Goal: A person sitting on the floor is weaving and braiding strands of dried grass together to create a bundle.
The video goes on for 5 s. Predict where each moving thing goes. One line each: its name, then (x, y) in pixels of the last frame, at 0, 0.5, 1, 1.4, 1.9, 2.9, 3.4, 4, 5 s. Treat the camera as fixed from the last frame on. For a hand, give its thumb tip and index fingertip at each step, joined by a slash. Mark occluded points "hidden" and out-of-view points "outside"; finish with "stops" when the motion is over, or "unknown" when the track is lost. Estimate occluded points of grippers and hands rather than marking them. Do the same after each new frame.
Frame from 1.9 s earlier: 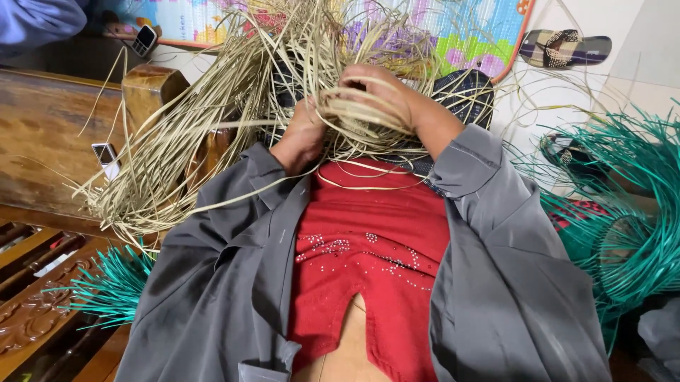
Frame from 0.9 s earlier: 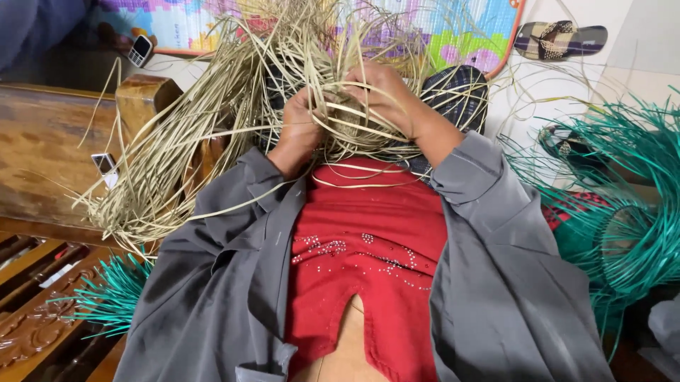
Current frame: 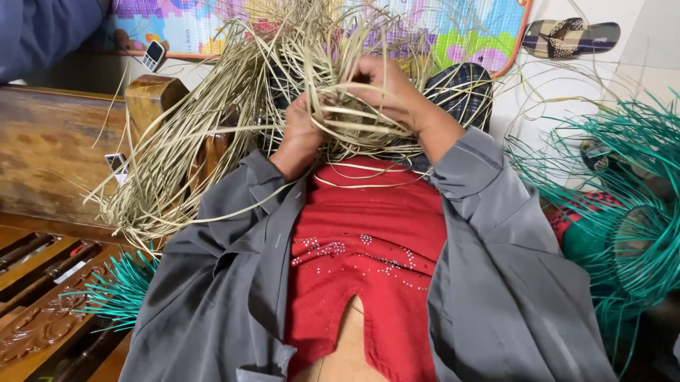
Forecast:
partly woven dried grass piece: (353, 115) (345, 110) (350, 113) (351, 113) (340, 110) (339, 100) (342, 94) (323, 117) (348, 106)
left hand: (332, 108)/(330, 101) (336, 103)/(334, 97) (335, 97)/(333, 105) (338, 102)/(337, 103) (328, 95)/(327, 105) (347, 101)/(343, 117) (369, 108)/(369, 109) (351, 109)/(357, 87) (333, 119)/(334, 122)
right hand: (340, 90)/(352, 91) (326, 140)/(330, 88) (451, 46)/(448, 67) (600, 28)/(631, 17) (412, 103)/(419, 96) (349, 109)/(339, 97) (303, 149)/(307, 144) (228, 233)/(220, 233) (370, 110)/(371, 109)

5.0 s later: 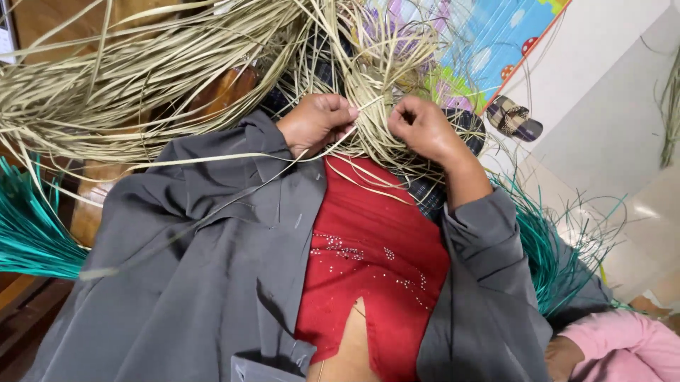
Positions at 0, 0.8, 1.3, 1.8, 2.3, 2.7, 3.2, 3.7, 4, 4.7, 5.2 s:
left hand: (354, 112)/(351, 115) (361, 121)/(365, 118) (346, 110)/(363, 105) (370, 89)/(374, 97) (375, 99)/(374, 100) (375, 104)/(373, 105) (370, 100)/(373, 106) (370, 107)/(368, 109) (365, 104)/(364, 109) (368, 104)/(364, 109) (363, 108)/(361, 117)
right hand: (393, 123)/(394, 122) (364, 116)/(365, 110) (369, 125)/(365, 117) (369, 120)/(369, 106) (373, 119)/(372, 107) (382, 96)/(378, 88) (376, 112)/(376, 110) (374, 88)/(369, 90) (378, 101)/(375, 101) (385, 97)/(378, 101) (396, 104)/(377, 94)

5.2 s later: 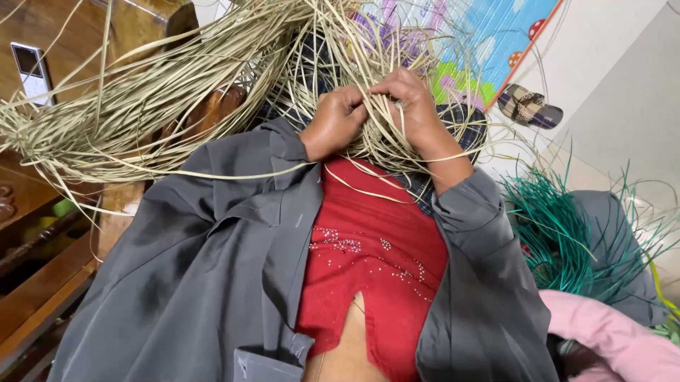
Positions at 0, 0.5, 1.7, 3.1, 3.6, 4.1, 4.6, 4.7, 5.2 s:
partly woven dried grass piece: (378, 115) (383, 117) (389, 114) (390, 128) (392, 129) (392, 139) (393, 139) (393, 138) (402, 132)
left hand: (360, 110)/(359, 118) (369, 110)/(371, 120) (382, 112)/(381, 118) (377, 115)/(381, 110) (390, 118)/(387, 116) (386, 118)/(384, 114) (390, 122)/(387, 122) (392, 122)/(388, 123) (400, 124)/(398, 124)
right hand: (393, 102)/(372, 94) (379, 111)/(383, 111) (391, 123)/(395, 114) (413, 115)/(397, 114) (406, 116)/(402, 115) (415, 131)/(413, 129) (416, 132)/(409, 132) (415, 136)/(409, 137) (415, 115)/(414, 113)

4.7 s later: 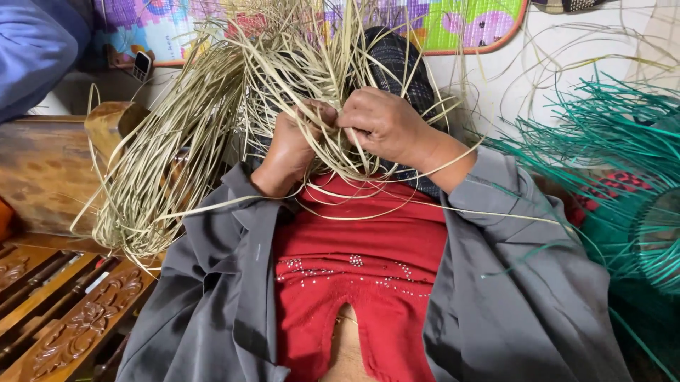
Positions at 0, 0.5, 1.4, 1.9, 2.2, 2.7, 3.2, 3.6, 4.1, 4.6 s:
partly woven dried grass piece: (335, 129) (337, 119) (337, 121) (339, 123) (341, 115) (338, 122) (337, 123) (335, 116) (320, 107) (341, 95)
left hand: (331, 112)/(331, 114) (332, 112)/(332, 113) (332, 114)/(333, 112) (346, 116)/(349, 114) (338, 125)/(341, 123) (336, 127)/(339, 126) (339, 132)/(342, 132) (351, 109)/(354, 109) (331, 86)/(337, 83) (334, 88)/(335, 92)
right hand: (350, 118)/(340, 123) (337, 97)/(332, 97) (331, 105)/(332, 101) (330, 103)/(321, 102) (329, 78)/(330, 79) (341, 111)/(344, 111) (347, 123)/(340, 126) (328, 121)/(331, 103) (388, 110)/(386, 84) (421, 179)/(408, 174)

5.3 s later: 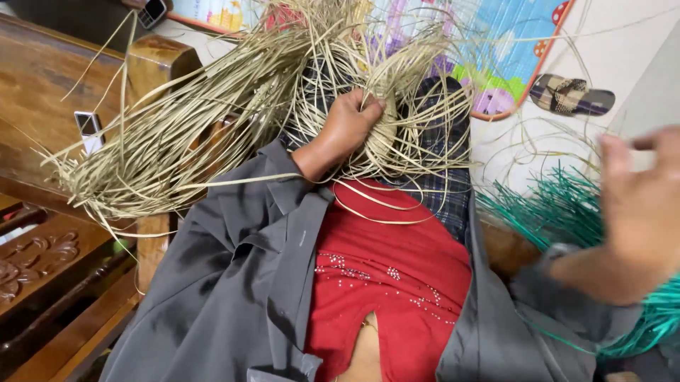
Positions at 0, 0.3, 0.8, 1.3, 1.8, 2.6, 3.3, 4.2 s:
partly woven dried grass piece: (382, 122) (384, 126) (394, 131) (392, 134) (393, 133) (384, 128) (378, 129) (378, 120)
left hand: (382, 107)/(383, 112) (388, 114)/(384, 120) (392, 126)/(392, 123) (393, 122)/(388, 126) (395, 128)/(384, 135) (366, 138)/(364, 138) (358, 136)/(363, 139) (358, 140)/(370, 128)
right hand: (598, 144)/(628, 151) (395, 133)/(389, 126) (403, 121)/(395, 118) (402, 126)/(405, 121) (320, 187)/(323, 182) (409, 153)/(413, 144) (364, 130)/(367, 126) (374, 135)/(371, 131)

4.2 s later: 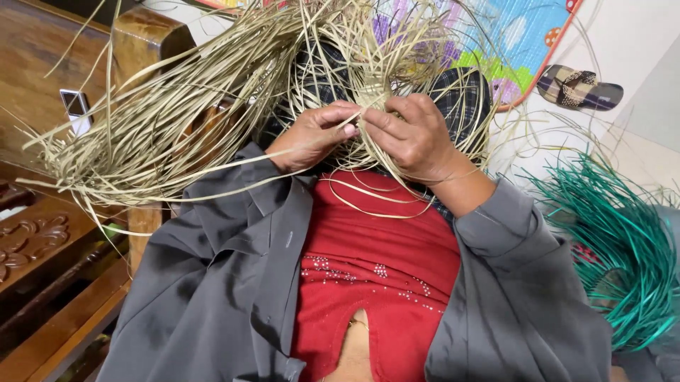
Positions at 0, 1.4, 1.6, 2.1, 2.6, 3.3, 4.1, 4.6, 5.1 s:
partly woven dried grass piece: (372, 111) (366, 121) (369, 119) (374, 115) (369, 110) (384, 118) (393, 120) (394, 120) (388, 117)
left hand: (350, 131)/(364, 118) (360, 108)/(361, 106) (357, 112)/(360, 116) (362, 113)/(366, 117) (358, 99)/(361, 106) (369, 116)/(372, 122) (382, 123)/(380, 132) (381, 128)/(386, 129) (384, 124)/(385, 127)
right hand: (368, 128)/(365, 123) (354, 105)/(352, 100) (363, 102)/(364, 102) (367, 106)/(371, 102) (358, 121)/(364, 116) (373, 115)/(374, 113) (388, 125)/(386, 117) (380, 105)/(381, 106) (386, 124)/(389, 117)

